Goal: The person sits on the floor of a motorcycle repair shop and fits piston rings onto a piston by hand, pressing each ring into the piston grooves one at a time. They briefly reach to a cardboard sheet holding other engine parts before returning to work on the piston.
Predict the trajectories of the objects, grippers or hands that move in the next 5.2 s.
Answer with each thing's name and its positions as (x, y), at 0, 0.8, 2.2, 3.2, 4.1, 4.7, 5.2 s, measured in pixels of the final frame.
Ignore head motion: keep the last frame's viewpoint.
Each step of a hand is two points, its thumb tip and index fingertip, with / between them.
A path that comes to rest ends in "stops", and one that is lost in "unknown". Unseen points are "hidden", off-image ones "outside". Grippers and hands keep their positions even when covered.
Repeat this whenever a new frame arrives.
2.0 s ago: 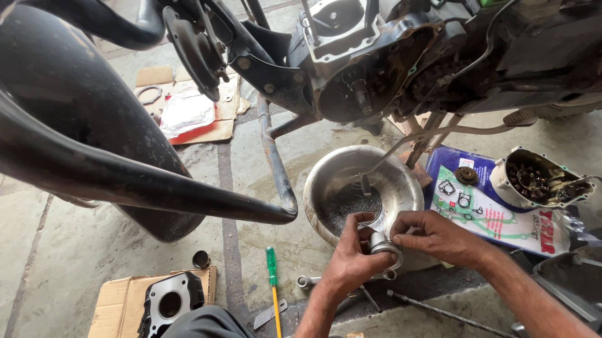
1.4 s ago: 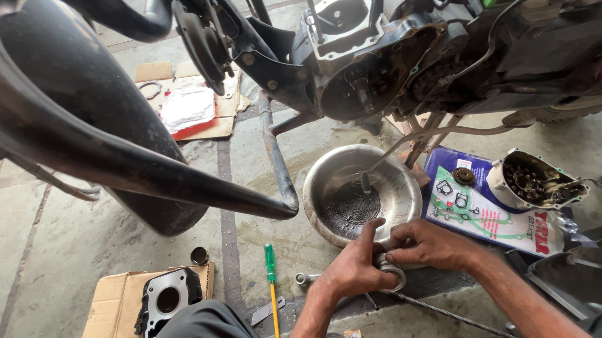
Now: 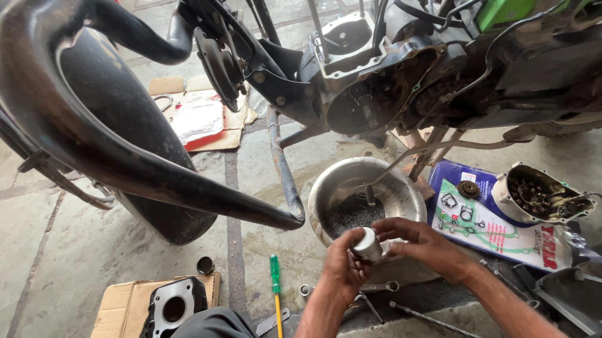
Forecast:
silver piston: (367, 245) (367, 241) (349, 236) (351, 232) (364, 248) (346, 258) (340, 264)
thin metal piston ring: hidden hidden hidden (388, 200) hidden hidden (375, 249)
left hand: (361, 230)/(371, 239) (351, 219)/(371, 231) (332, 223)/(348, 228) (365, 243)/(338, 207) (358, 237)/(356, 233) (332, 237)/(353, 240) (327, 247)/(352, 239)
right hand: (387, 249)/(375, 229) (380, 245)/(381, 236) (362, 249)/(367, 242) (380, 198)/(382, 192) (370, 255)/(367, 234) (366, 272)/(362, 237) (355, 274)/(362, 226)

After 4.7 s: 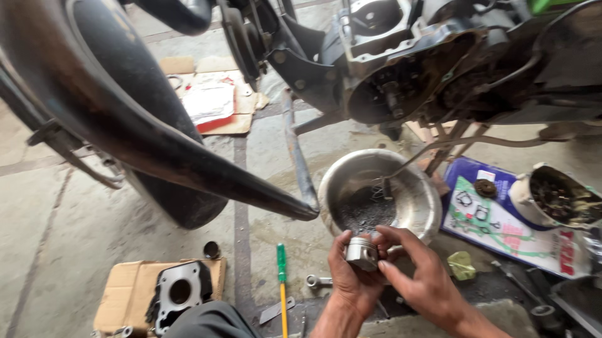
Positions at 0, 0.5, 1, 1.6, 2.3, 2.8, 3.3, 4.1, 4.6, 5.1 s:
silver piston: (362, 253) (354, 258) (354, 258) (355, 260) (363, 268) (368, 275) (368, 251) (404, 246) (439, 272) (445, 283)
left hand: (347, 230)/(369, 235) (341, 241)/(367, 234) (336, 243)/(362, 238) (336, 248)/(369, 245) (356, 261)/(378, 259) (353, 272)/(384, 282) (349, 235)/(375, 237) (408, 244)/(401, 224) (453, 287)/(451, 252) (465, 296)/(463, 255)
right hand: (383, 269)/(380, 232) (370, 270)/(379, 221) (370, 265)/(375, 239) (369, 267)/(372, 243) (364, 280)/(362, 251) (365, 284)/(368, 254) (383, 264)/(381, 244) (405, 247)/(409, 242) (449, 254)/(428, 246) (450, 262)/(425, 251)

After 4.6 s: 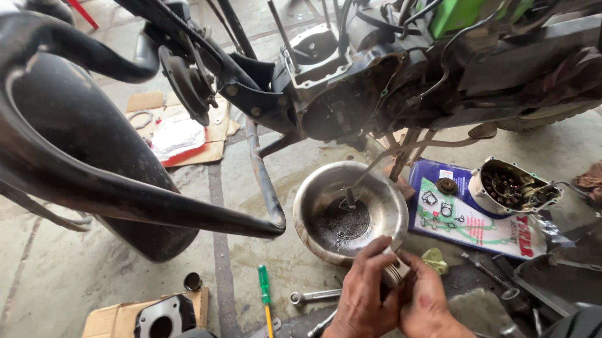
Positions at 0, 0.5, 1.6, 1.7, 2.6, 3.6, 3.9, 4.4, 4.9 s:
silver piston: (395, 269) (402, 279) outside outside hidden (374, 270) (369, 272) (354, 269) (379, 245)
left hand: (403, 280)/(394, 248) (413, 286)/(402, 250) outside outside outside (293, 286)/(263, 273) (365, 277)/(343, 242) (345, 243)/(355, 247) (343, 247)/(358, 250)
right hand: (407, 251)/(389, 247) (409, 259)/(388, 252) outside outside outside (374, 287)/(366, 260) (374, 290)/(363, 259) (353, 290)/(349, 252) (371, 267)/(376, 232)

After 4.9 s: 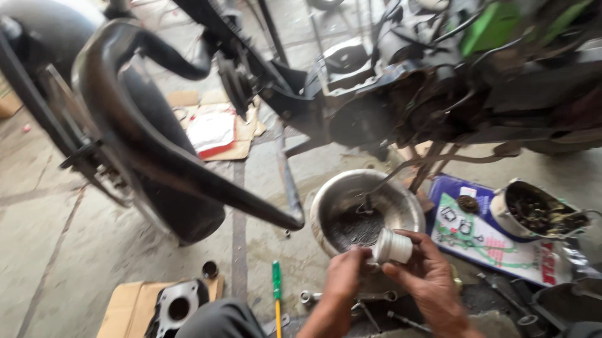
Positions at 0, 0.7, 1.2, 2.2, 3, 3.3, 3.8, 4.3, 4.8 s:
silver piston: (393, 247) (375, 242) (376, 247) (383, 244) (376, 245) (376, 246) (376, 252) stops
thin metal piston ring: hidden (375, 236) (376, 241) hidden (382, 237) (390, 242) hidden hidden hidden
left hand: (358, 246)/(372, 251) (374, 243)/(370, 231) (385, 246)/(363, 242) (388, 262)/(375, 232) (371, 242)/(370, 238) (374, 245)/(369, 241) (386, 248)/(368, 246) (388, 253)/(361, 245) (390, 258)/(360, 242)
right hand: (384, 267)/(391, 234) (386, 251)/(388, 231) (395, 247)/(388, 242) (396, 254)/(392, 231) (392, 251)/(387, 242) (390, 253)/(386, 241) (395, 265)/(382, 242) (393, 275)/(376, 243) (395, 274)/(382, 249)

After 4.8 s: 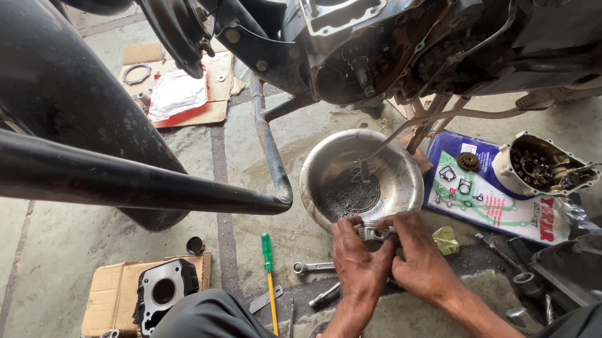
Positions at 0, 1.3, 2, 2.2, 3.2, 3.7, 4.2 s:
silver piston: (373, 233) (373, 236) (385, 239) (388, 240) (390, 232) (391, 236) (395, 239)
thin metal piston ring: hidden (382, 229) hidden hidden (396, 228) (399, 231) hidden
left hand: (393, 239)/(357, 221) (356, 224)/(388, 243) (368, 220)/(394, 238) (375, 221)/(394, 238) (388, 227)/(381, 216) (405, 246)/(380, 225) (409, 256)/(383, 213)
right hand: (398, 255)/(382, 228) (392, 245)/(381, 221) (401, 250)/(388, 225) (402, 250)/(389, 226) (410, 245)/(394, 221) (409, 247)/(400, 228) (410, 247)/(401, 236)

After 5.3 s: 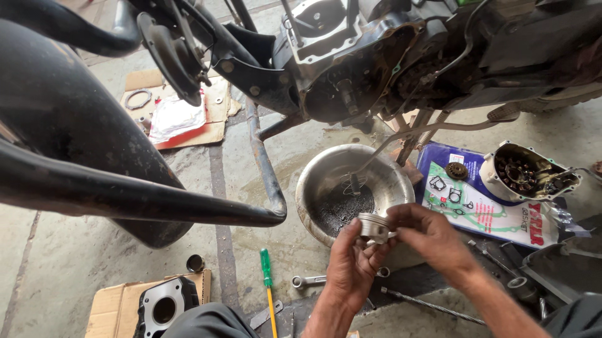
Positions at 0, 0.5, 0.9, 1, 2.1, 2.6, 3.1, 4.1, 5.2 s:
silver piston: (374, 228) (363, 225) (369, 220) (369, 220) (378, 224) (385, 223) (388, 230) (375, 235) (372, 236)
thin metal piston ring: (378, 219) (369, 216) (375, 211) (375, 212) (384, 215) (404, 210) (406, 224) (381, 226) (377, 227)
left hand: (354, 219)/(374, 222) (340, 218)/(365, 225) (344, 213)/(368, 220) (345, 213)/(369, 220) (352, 217)/(377, 223) (379, 236)/(369, 212) (400, 250)/(376, 213) (387, 238)/(361, 228) (390, 240)/(359, 230)
right hand: (397, 232)/(387, 220) (389, 232)/(383, 222) (392, 228)/(388, 217) (392, 228)/(388, 217) (401, 233)/(400, 222) (408, 228)/(408, 218) (416, 239)/(417, 226) (398, 239)/(395, 230) (394, 241)/(392, 229)

